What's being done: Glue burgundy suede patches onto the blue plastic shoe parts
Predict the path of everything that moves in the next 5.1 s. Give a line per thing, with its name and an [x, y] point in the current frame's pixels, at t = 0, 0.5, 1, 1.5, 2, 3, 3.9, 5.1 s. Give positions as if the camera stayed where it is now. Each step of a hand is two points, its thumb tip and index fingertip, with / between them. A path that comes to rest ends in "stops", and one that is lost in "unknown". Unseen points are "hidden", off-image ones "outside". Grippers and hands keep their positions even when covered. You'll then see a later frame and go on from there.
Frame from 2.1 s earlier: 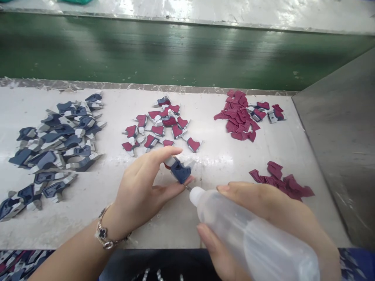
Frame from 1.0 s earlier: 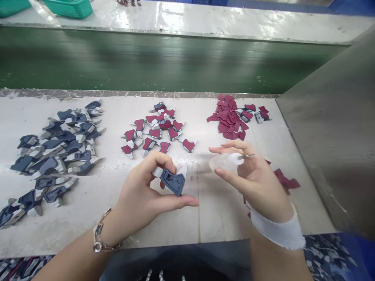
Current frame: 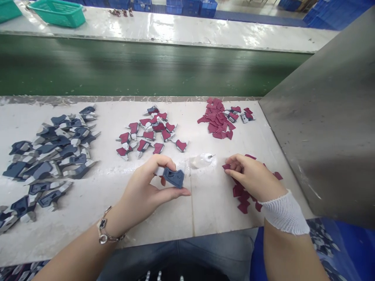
translucent glue bottle: [202, 162] [202, 162] [202, 162] [202, 162] [202, 162] [202, 162] [202, 162] [208, 168]
blue plastic shoe part: [173, 176] [174, 176] [178, 175] [180, 178] [178, 179] [186, 177] [184, 191] [153, 150]
burgundy suede patch: [227, 167] [212, 175] [188, 187] [185, 181] [183, 180] [182, 185] [183, 192] [153, 149]
left hand: [186, 189]/[173, 171] [188, 187]/[174, 171] [179, 180]/[175, 172] [184, 187]/[180, 177] [178, 187]/[176, 174] [184, 188]/[183, 177] [188, 205]/[180, 211] [92, 171]/[91, 168]
right hand: [228, 169]/[227, 166] [217, 197]/[212, 198] [192, 185]/[195, 185] [187, 182]/[198, 179] [185, 177]/[195, 176] [184, 180]/[178, 178] [187, 183]/[182, 191] [202, 173]/[212, 156]

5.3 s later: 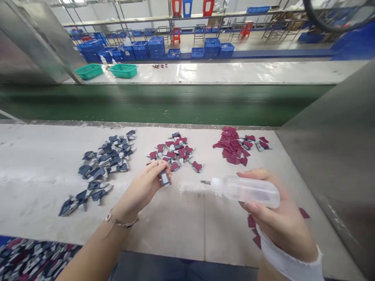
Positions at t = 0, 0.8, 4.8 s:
translucent glue bottle: [246, 190] [238, 181] hidden
blue plastic shoe part: [165, 177] [189, 177] [184, 179]
left hand: [165, 162]/[168, 169] [197, 185]/[194, 160] [199, 190]/[184, 172]
right hand: [241, 196]/[241, 179] [226, 192]/[226, 172] unknown

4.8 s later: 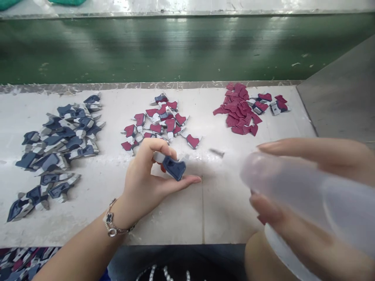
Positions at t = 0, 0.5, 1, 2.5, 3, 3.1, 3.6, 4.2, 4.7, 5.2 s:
blue plastic shoe part: [172, 166] [182, 164] [187, 170] [192, 175] [192, 181] [192, 183] [191, 190] [196, 174] [196, 186] [193, 190]
burgundy suede patch: hidden hidden [257, 172] [194, 186] [198, 184] [198, 186] [197, 198] [192, 184] [199, 196] [194, 199]
left hand: [196, 178]/[172, 156] [198, 176]/[184, 159] [203, 184]/[190, 165] [193, 182]/[193, 170] [200, 194]/[195, 180] [201, 194]/[195, 182] [202, 204]/[195, 194] [199, 187]/[198, 167] [209, 204]/[211, 176] [212, 214]/[224, 191]

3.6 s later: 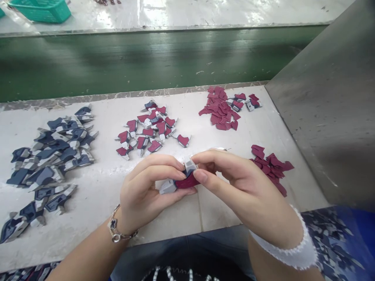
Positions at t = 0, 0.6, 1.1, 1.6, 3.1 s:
translucent glue bottle: [212, 151] [212, 151] [212, 151] [212, 151] [251, 151]
blue plastic shoe part: [182, 176] [186, 165] [187, 175] [185, 177] hidden
burgundy suede patch: [187, 182] [183, 174] [190, 183] [186, 185] hidden
left hand: [193, 188]/[185, 178] [190, 176]/[186, 159] [200, 189]/[198, 165] [201, 195]/[208, 174] [136, 157]/[131, 147]
right hand: [193, 169]/[188, 167] [188, 168]/[184, 170] [190, 176]/[191, 180] [195, 180]/[201, 189] [252, 158]/[241, 132]

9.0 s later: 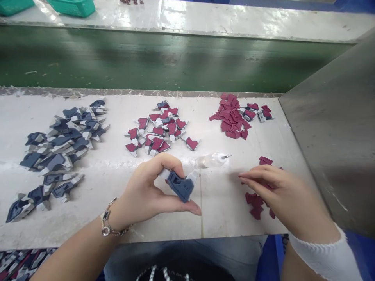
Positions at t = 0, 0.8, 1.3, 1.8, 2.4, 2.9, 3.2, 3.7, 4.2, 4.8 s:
blue plastic shoe part: [180, 185] [186, 171] [188, 180] [183, 171] [185, 173] [187, 178] [186, 178] [189, 182] [191, 181] [198, 179]
burgundy suede patch: [243, 179] [214, 198] [207, 189] [197, 188] [192, 176] [187, 186] [186, 187] [190, 191] [190, 191] [198, 187]
left hand: [199, 212]/[180, 179] [196, 188]/[190, 168] [196, 199]/[188, 175] [193, 179]/[182, 171] [193, 184]/[189, 171] [195, 191]/[189, 180] [195, 193]/[188, 182] [199, 203]/[189, 188] [199, 197]/[193, 190] [190, 190]/[194, 167]
right hand: [244, 177]/[239, 180] [218, 204]/[231, 214] [205, 192]/[210, 191] [203, 187]/[199, 186] [198, 172]/[207, 176] [193, 177]/[187, 169] [195, 180]/[188, 177] [203, 185]/[194, 175] [194, 188]/[188, 168] [207, 191]/[191, 168]

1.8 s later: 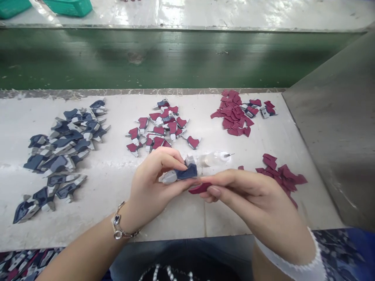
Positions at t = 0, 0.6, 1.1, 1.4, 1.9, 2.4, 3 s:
blue plastic shoe part: [185, 171] [187, 173] [189, 178] [188, 178] [191, 182] [194, 181] [200, 179]
burgundy suede patch: [200, 188] [194, 176] [189, 186] [188, 187] [192, 191] [192, 192] [200, 187]
left hand: [196, 179]/[184, 171] [195, 183]/[191, 171] [197, 191]/[191, 180] [198, 193]/[190, 182] [202, 203]/[191, 188] [202, 198]/[195, 191] [193, 190]/[196, 167]
right hand: [206, 187]/[202, 186] [200, 171]/[209, 175] [195, 177]/[189, 169] [197, 181]/[190, 177] [206, 185]/[196, 175] [197, 188]/[190, 168] [210, 191]/[193, 168]

